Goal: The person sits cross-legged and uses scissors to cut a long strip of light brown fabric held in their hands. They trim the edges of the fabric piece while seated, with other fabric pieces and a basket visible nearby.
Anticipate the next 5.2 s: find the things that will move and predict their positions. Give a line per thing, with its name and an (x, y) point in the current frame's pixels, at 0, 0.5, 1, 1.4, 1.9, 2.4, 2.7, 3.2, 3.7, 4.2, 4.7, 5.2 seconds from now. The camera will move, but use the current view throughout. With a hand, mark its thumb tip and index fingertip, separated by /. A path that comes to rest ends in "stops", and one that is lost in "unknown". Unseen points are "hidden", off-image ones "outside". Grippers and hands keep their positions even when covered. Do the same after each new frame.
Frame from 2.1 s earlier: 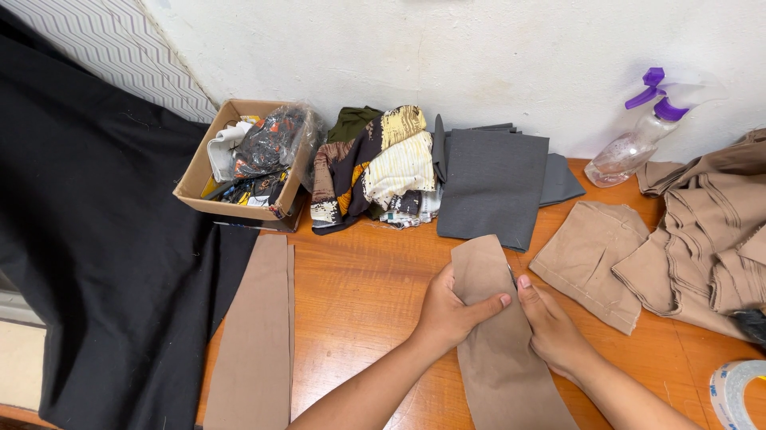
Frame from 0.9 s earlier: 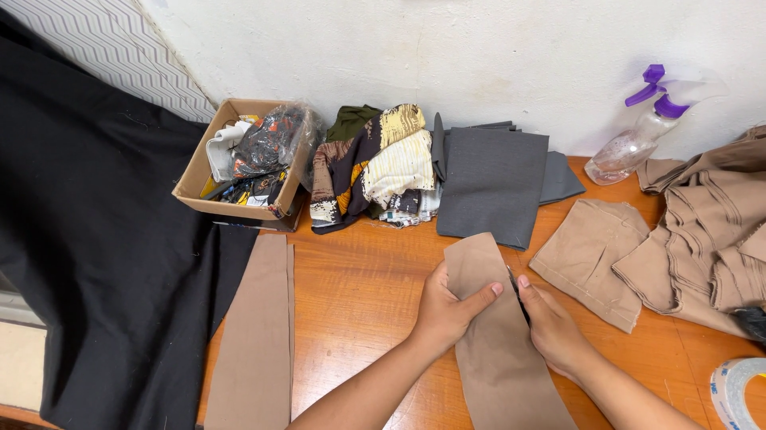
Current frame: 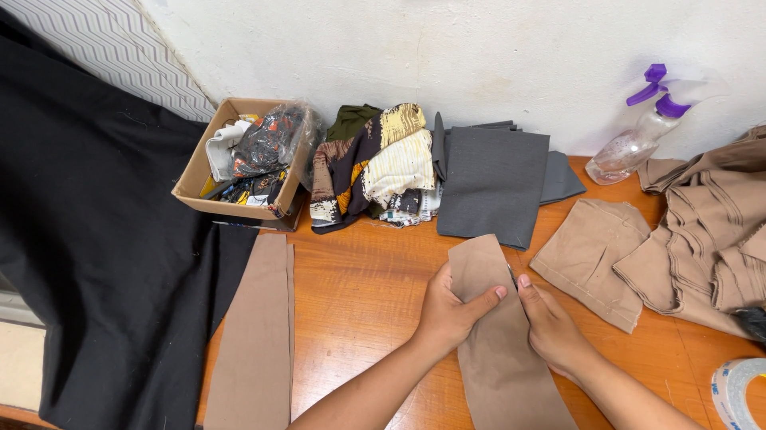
black thread snips: (516, 284) (515, 282) (524, 300) (523, 298) (520, 289) (517, 282) (524, 295) (519, 288) (521, 293) (523, 298) (543, 284) (558, 272)
right hand: (520, 274)/(478, 299) (520, 273)/(478, 295) (524, 271)/(483, 297) (527, 270)/(484, 289) (526, 271)/(486, 292) (525, 273)/(487, 292) (527, 271)/(494, 281) (525, 271)/(487, 295) (524, 269)/(484, 291) (526, 272)/(491, 293) (515, 282)/(516, 287) (531, 270)/(529, 279)

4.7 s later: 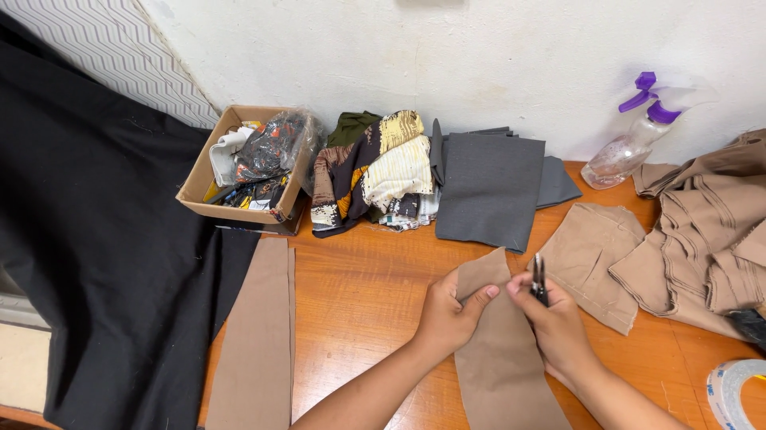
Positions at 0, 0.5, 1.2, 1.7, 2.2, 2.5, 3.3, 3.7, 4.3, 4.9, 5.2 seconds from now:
light brown fabric strip: (496, 354) (499, 360) (493, 341) (495, 332) stops
black thread snips: (539, 285) (554, 274) (527, 290) (527, 293) (527, 298) (525, 298) (521, 291) (524, 293) (522, 292) (521, 287) (525, 294)
left hand: (495, 287)/(494, 274) (499, 290)/(492, 255) (477, 254)/(495, 255) (494, 268)/(484, 260) (497, 267)/(479, 241) (505, 274)/(484, 243) stops
right hand: (511, 284)/(513, 288) (528, 272)/(525, 281) (499, 296)/(506, 297) (535, 269)/(509, 290) (527, 271)/(522, 306) (526, 272)/(490, 276) (521, 273)/(488, 284) (524, 271)/(502, 271) (522, 271)/(494, 283) (522, 271)/(494, 284) (524, 269)/(488, 283)

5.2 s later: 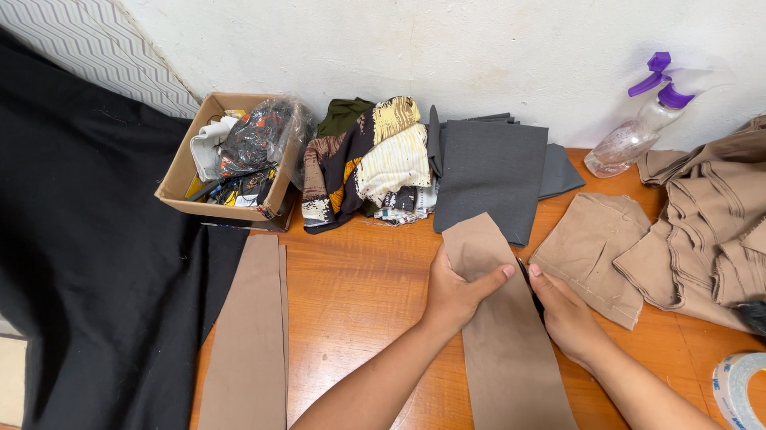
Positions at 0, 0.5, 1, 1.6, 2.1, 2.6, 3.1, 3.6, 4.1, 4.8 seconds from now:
left hand: (511, 266)/(484, 236) (508, 265)/(505, 264) (513, 271)/(511, 262) (514, 273)/(511, 262) (514, 272)/(511, 262) (503, 261)/(505, 264) (518, 277)/(513, 263) (522, 281)/(515, 260) stops
right hand: (531, 264)/(492, 278) (538, 260)/(526, 300) (536, 261)/(501, 288) (536, 260)/(503, 287) (535, 261)/(519, 297) (535, 261)/(493, 279) (539, 259)/(496, 261) (539, 258)/(498, 261) (539, 259)/(506, 256) (539, 257)/(497, 266)

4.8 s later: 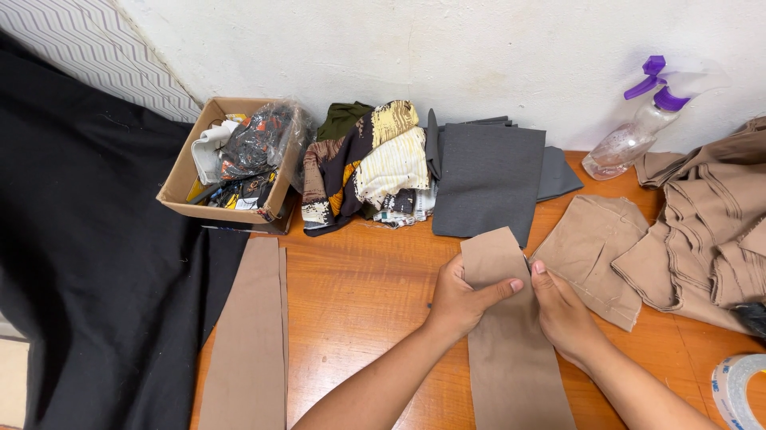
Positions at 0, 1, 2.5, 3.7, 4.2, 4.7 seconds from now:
black thread snips: (531, 278) (539, 293) stops
right hand: (536, 259)/(495, 268) (540, 258)/(499, 275) (542, 257)/(497, 276) (547, 255)/(506, 266) (547, 255)/(514, 267) (549, 254)/(505, 271)

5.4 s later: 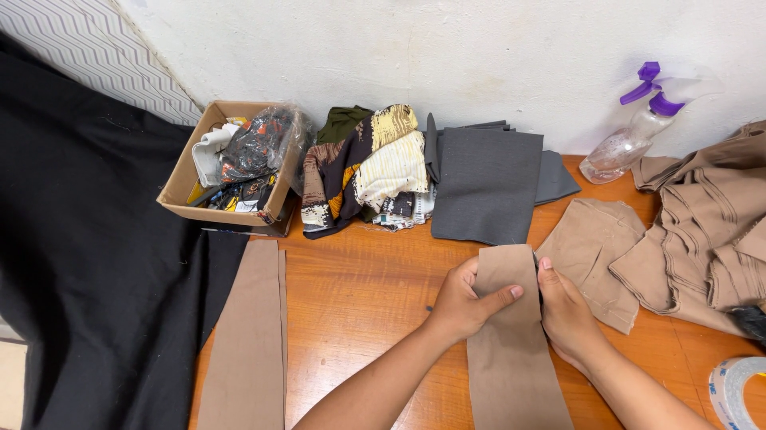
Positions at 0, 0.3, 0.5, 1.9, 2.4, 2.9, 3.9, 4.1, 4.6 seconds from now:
light brown fabric strip: (507, 349) (508, 349) (508, 348) (509, 351) (504, 333) (491, 347) (474, 234) (472, 243) (458, 261)
black thread snips: (540, 293) (540, 292) (540, 292) (542, 293) (552, 285) (549, 304) (590, 275) (581, 278) (576, 294)
left hand: (520, 288)/(519, 263) (521, 287)/(518, 264) (521, 288)/(518, 264) (523, 293)/(523, 269) (472, 248)/(479, 245) (466, 248)/(479, 243) (331, 231)/(397, 236) (350, 253)/(423, 255) (550, 349)/(558, 297)
right hand: (545, 256)/(500, 272) (544, 255)/(496, 270) (543, 255)/(496, 265) (549, 251)/(504, 265) (532, 271)/(549, 284) (531, 284)/(514, 295) (578, 251)/(595, 267) (559, 260)/(583, 270) (561, 273)/(577, 283)

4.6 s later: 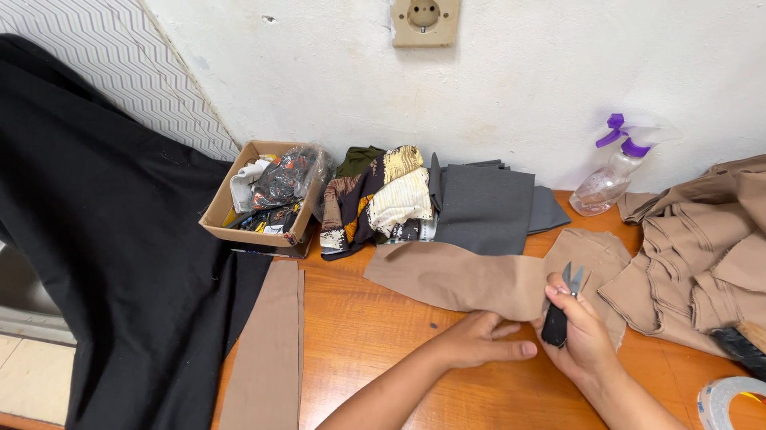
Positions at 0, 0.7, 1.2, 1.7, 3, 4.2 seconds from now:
light brown fabric strip: (457, 277) (447, 275) (441, 275) stops
black thread snips: (561, 306) (549, 309) (551, 307) (555, 305) (517, 330) (516, 332)
left hand: (534, 347)/(545, 307) (494, 290)/(497, 279) (498, 287)/(481, 252) (500, 290)/(492, 294) (498, 284)/(503, 307) (504, 286)/(506, 311)
right hand: (548, 288)/(562, 296) (523, 297)/(550, 309) (529, 290)/(548, 306) (532, 285)/(558, 302) (524, 296)/(505, 326) (522, 293)/(509, 328)

